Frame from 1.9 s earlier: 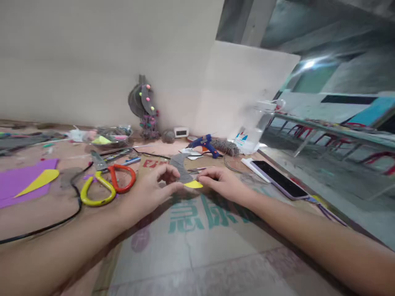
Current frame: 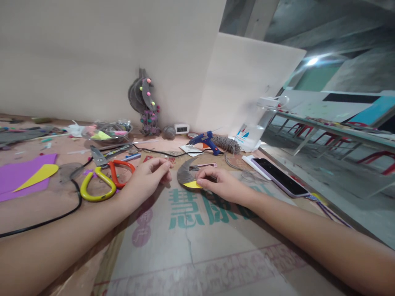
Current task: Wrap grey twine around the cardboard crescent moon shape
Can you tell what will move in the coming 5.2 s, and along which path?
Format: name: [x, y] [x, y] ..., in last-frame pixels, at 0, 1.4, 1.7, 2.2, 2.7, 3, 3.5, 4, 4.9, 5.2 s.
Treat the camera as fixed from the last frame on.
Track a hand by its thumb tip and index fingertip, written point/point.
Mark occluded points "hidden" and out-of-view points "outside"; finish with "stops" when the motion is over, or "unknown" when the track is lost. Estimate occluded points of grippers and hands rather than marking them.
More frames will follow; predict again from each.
yellow cardboard crescent wrapped in grey twine: [183, 173] [184, 174] [183, 174] [182, 173] [184, 169] [184, 175] [185, 182] [186, 186] [187, 183] [184, 172]
pink thread snips: [204, 166] [204, 166] [204, 166] [204, 166] [210, 157] [215, 151] [217, 170] [209, 177] [221, 162] [225, 159]
left hand: [173, 163]/[172, 171] [181, 175]/[184, 166] [181, 172]/[181, 169] [174, 173]/[180, 169] [178, 170]/[179, 169] [180, 174]/[181, 173] [182, 178]/[186, 178] [184, 182]/[188, 181] [184, 178]/[186, 181] [180, 170]/[183, 170]
right hand: [197, 180]/[200, 186] [199, 180]/[197, 185] [200, 173]/[194, 172] [207, 166]/[198, 158] [209, 165]/[204, 166] [217, 155]/[209, 152] [204, 171]/[205, 175] [200, 180]/[200, 184] [209, 160]/[212, 164] [210, 159]/[214, 170]

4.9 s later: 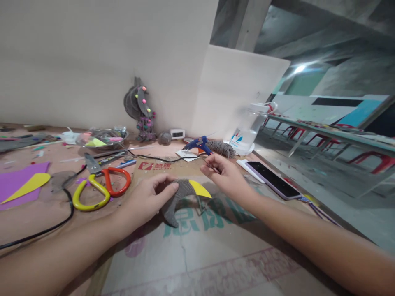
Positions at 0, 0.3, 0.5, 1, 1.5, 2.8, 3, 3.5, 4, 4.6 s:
yellow cardboard crescent wrapped in grey twine: [181, 188] [178, 177] [178, 176] [177, 178] [176, 183] [177, 181] [173, 177] [171, 171] [173, 170] [174, 171]
pink thread snips: [213, 168] [216, 164] [218, 167] [216, 185] [200, 230] [199, 211] [195, 223] [201, 166] [199, 175] [199, 175]
left hand: [178, 184]/[180, 187] [174, 176]/[177, 176] [174, 175]/[177, 175] [174, 175]/[176, 175] [175, 175]/[176, 169] [175, 177]/[172, 163] [175, 177]/[175, 167] [171, 172]/[171, 169] stops
right hand: [202, 165]/[206, 170] [203, 164]/[207, 175] [205, 165]/[203, 172] [198, 180]/[199, 183] [199, 207]/[192, 204] [193, 193]/[195, 193] [192, 204]/[190, 204] [202, 170]/[195, 160] [211, 155]/[208, 147] [200, 143]/[202, 145]

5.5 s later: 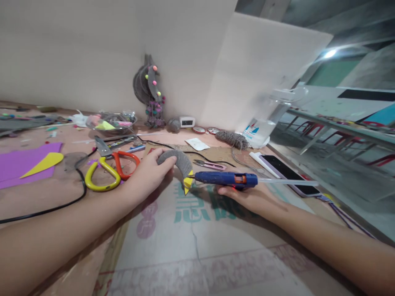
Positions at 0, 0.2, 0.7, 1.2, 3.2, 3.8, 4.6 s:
blue hot glue gun: [226, 179] [224, 180] [221, 181] [221, 183] hidden [212, 131] [208, 125]
left hand: [177, 158]/[177, 160] [177, 158]/[180, 157] [176, 157]/[181, 154] [176, 157]/[180, 154] [177, 156]/[181, 151] [178, 156]/[179, 155] [179, 157]/[182, 155]
right hand: [218, 186]/[218, 181] [216, 187]/[219, 184] [214, 189]/[219, 186] [213, 190]/[221, 191] unknown

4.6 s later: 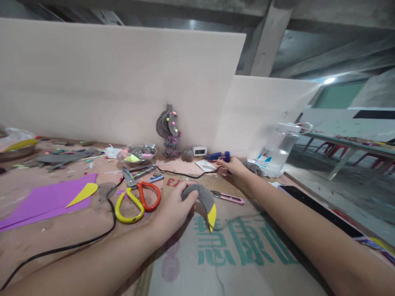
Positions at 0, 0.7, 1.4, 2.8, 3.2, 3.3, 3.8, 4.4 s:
yellow cardboard crescent wrapped in grey twine: [204, 194] [200, 191] [201, 195] [206, 201] [206, 202] [207, 202] [214, 198] [216, 195]
left hand: [196, 192]/[199, 189] [194, 189]/[195, 187] [196, 193]/[197, 190] [199, 197]/[202, 194] [199, 198]/[203, 194] [200, 199]/[204, 196] [203, 194]/[198, 179] [214, 219]/[219, 196]
right hand: [218, 163]/[218, 161] [227, 180]/[222, 177] [226, 204]/[224, 207] [220, 210]/[218, 214] [221, 210]/[218, 213] [224, 207]/[217, 210] [221, 206]/[220, 212] [223, 200]/[222, 207]

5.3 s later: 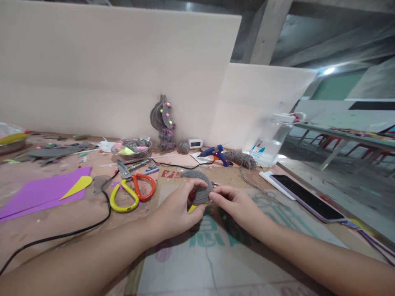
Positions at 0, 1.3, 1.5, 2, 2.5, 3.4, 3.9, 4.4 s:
left hand: [202, 206]/[207, 188] [195, 187]/[194, 185] [196, 188]/[195, 186] [199, 193]/[200, 192] [203, 209]/[205, 193] [201, 190]/[198, 201] [202, 191]/[198, 200] [197, 186]/[194, 197]
right hand: [210, 194]/[210, 203] [207, 201]/[207, 203] [208, 199]/[209, 206] [210, 192]/[209, 198] [211, 192]/[213, 202] [216, 186]/[218, 198] [216, 186]/[219, 195] [213, 192]/[214, 195]

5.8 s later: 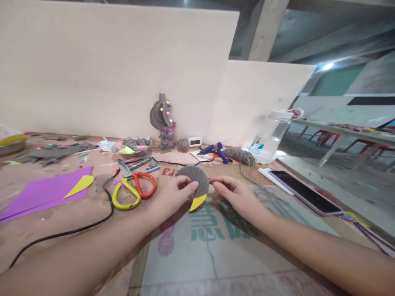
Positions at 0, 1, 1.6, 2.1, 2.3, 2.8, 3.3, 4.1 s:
yellow cardboard crescent wrapped in grey twine: [201, 178] [206, 179] [191, 172] [192, 174] stops
blue hot glue gun: [215, 150] [215, 150] [215, 150] [214, 151] [213, 152] [245, 150] [239, 198] [234, 199]
left hand: [198, 183]/[197, 191] [199, 187]/[205, 192] [192, 178]/[189, 186] [194, 178]/[190, 185] [193, 178]/[190, 185] [190, 178]/[187, 185] stops
right hand: [213, 184]/[207, 181] [213, 192]/[205, 194] [228, 168]/[225, 167] [215, 158]/[217, 151] [213, 157]/[215, 153] [234, 158]/[233, 163] [230, 206]/[234, 205] [224, 208]/[230, 204]

